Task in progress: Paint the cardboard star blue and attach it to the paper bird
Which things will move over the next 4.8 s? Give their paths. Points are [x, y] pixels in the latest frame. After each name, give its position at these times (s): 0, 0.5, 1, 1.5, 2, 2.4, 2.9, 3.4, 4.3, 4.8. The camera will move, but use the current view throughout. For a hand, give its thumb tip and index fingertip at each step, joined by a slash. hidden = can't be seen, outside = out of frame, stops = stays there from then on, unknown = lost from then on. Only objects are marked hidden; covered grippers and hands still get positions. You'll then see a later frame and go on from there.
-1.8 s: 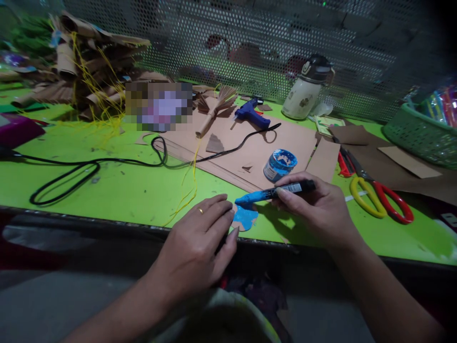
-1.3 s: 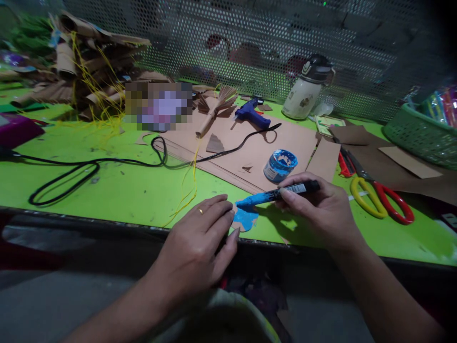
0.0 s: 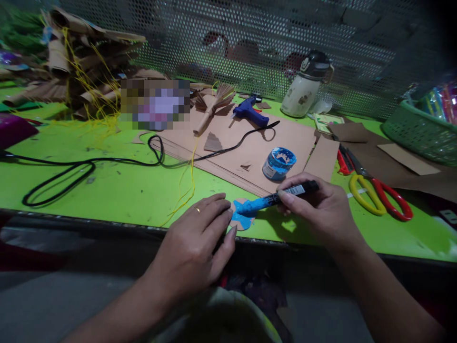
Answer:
black marker with blue-coated tip: [277, 198] [279, 199] [300, 188] [332, 221] [333, 219] [332, 212] [320, 212] [343, 194] [306, 147] [302, 147]
left hand: [232, 230]/[237, 212] [230, 229]/[238, 213] [231, 226]/[239, 212] [231, 223]/[243, 185] [241, 219]/[246, 183] [243, 221]/[244, 180] [244, 220]/[245, 178] [218, 215]/[232, 179] [202, 202]/[217, 188] [206, 201]/[218, 188]
right hand: [278, 196]/[281, 193] [281, 194]/[283, 192] [307, 181]/[307, 183] [349, 217]/[350, 217] [348, 216]/[349, 215] [346, 209]/[347, 206] [332, 208]/[331, 207] [356, 191]/[357, 186] [313, 135]/[312, 148] [315, 130]/[312, 157]

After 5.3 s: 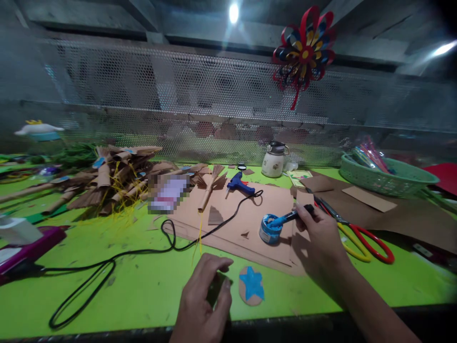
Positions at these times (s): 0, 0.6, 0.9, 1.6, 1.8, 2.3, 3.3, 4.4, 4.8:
black marker with blue-coated tip: [290, 216] [294, 215] [292, 215] [294, 215] [292, 215] [294, 214] [304, 210] [337, 238] [306, 261]
left hand: [228, 278]/[234, 269] [230, 274]/[231, 264] [232, 276]/[232, 266] [232, 276]/[235, 269] [231, 277]/[236, 270] [232, 277]/[236, 271] [238, 279]/[242, 268] [239, 297]/[251, 267] [242, 299]/[250, 264]
right hand: [295, 203]/[301, 222] [303, 201]/[302, 214] [297, 203]/[298, 216] [297, 204]/[299, 215] [295, 205]/[298, 215] [296, 203]/[302, 215] [309, 197]/[312, 208] [356, 234]/[350, 233] [312, 251]/[311, 251]

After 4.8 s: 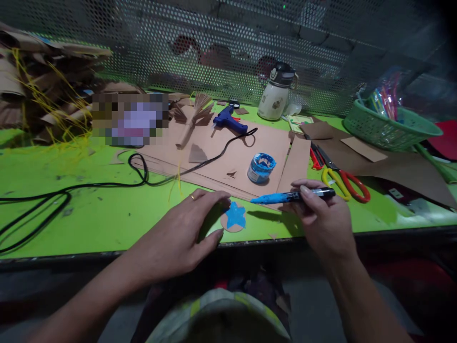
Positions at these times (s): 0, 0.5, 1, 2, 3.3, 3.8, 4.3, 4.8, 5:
black marker with blue-coated tip: [291, 197] [277, 198] [271, 200] [268, 200] [276, 206] [278, 205] [286, 205] [310, 195] [323, 158]
left hand: [219, 229]/[230, 200] [220, 228]/[231, 201] [225, 233]/[232, 205] [224, 233]/[233, 206] [223, 232]/[231, 207] [224, 231]/[231, 207] [223, 233]/[230, 209] [221, 231]/[229, 207] [220, 231]/[229, 204]
right hand: [300, 188]/[299, 188] [277, 194]/[278, 195] [271, 196]/[269, 197] [268, 199]/[265, 197] [276, 202]/[275, 204] [279, 202]/[278, 204] [287, 200]/[285, 203] [316, 188]/[312, 189] [339, 147]/[334, 151]

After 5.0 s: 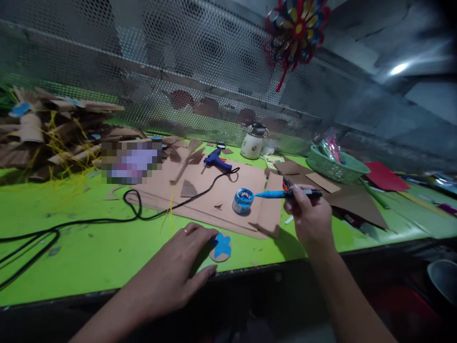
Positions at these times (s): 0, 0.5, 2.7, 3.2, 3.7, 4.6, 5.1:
black marker with blue-coated tip: [287, 194] [258, 190] [234, 140] stops
brown paper bird with pleated wings: [183, 164] [183, 164] [183, 164] [181, 166] [181, 149] [181, 152] [187, 135]
left hand: [209, 264]/[218, 236] [213, 266]/[220, 234] [164, 213]/[171, 211] [180, 164]/[177, 161] [184, 154]/[179, 151] [191, 186]/[186, 184] [179, 156]/[175, 159]
right hand: [293, 188]/[292, 190] [252, 197]/[257, 194] [257, 172]/[259, 178] [237, 245]/[231, 228] [257, 230]/[252, 224] [236, 166]/[232, 170] [207, 163]/[210, 157]

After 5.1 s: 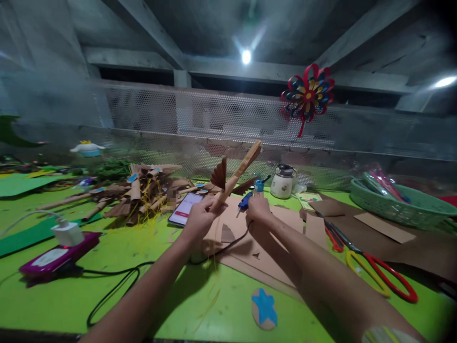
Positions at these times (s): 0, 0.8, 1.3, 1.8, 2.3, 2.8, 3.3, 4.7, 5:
brown paper bird with pleated wings: [230, 185] [226, 196] [232, 199] [234, 200] stops
blue hot glue gun: [247, 201] [280, 203] [273, 222] [271, 221] [269, 222] [266, 222] [270, 222] [266, 222] [265, 221]
left hand: [227, 205]/[224, 207] [223, 207]/[231, 211] [233, 216]/[237, 227] [235, 220]/[237, 228] [234, 218]/[235, 228] [234, 219]/[234, 230] stops
right hand: [243, 204]/[246, 198] [288, 212]/[273, 214] [276, 236]/[266, 238] [274, 232]/[266, 237] [272, 232]/[268, 245] [267, 232]/[261, 240] [269, 232]/[263, 241] [266, 231]/[267, 245] [264, 231]/[265, 245]

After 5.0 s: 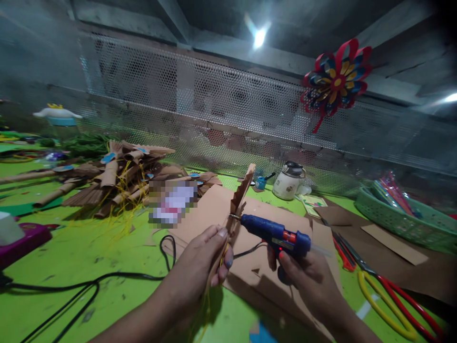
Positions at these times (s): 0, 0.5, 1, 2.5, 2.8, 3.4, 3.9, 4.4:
brown paper bird with pleated wings: [236, 210] [233, 209] [236, 211] [237, 211] [235, 210] [231, 205] [227, 205] [224, 202]
blue hot glue gun: [277, 237] [278, 239] [275, 237] [270, 234] [289, 227] [290, 224] [291, 231] [296, 234]
left hand: [234, 231]/[230, 242] [231, 230]/[228, 243] [233, 231]/[230, 243] [232, 232]/[231, 244] [236, 232]/[230, 234] [233, 222]/[226, 237] [222, 222]/[229, 230] [220, 218]/[225, 225]
right hand: [277, 253]/[274, 267] [278, 256]/[274, 269] [273, 250]/[263, 265] [274, 247]/[264, 264] [296, 242]/[276, 244] [298, 234]/[281, 236] [299, 245]/[280, 246] [301, 246]/[282, 247]

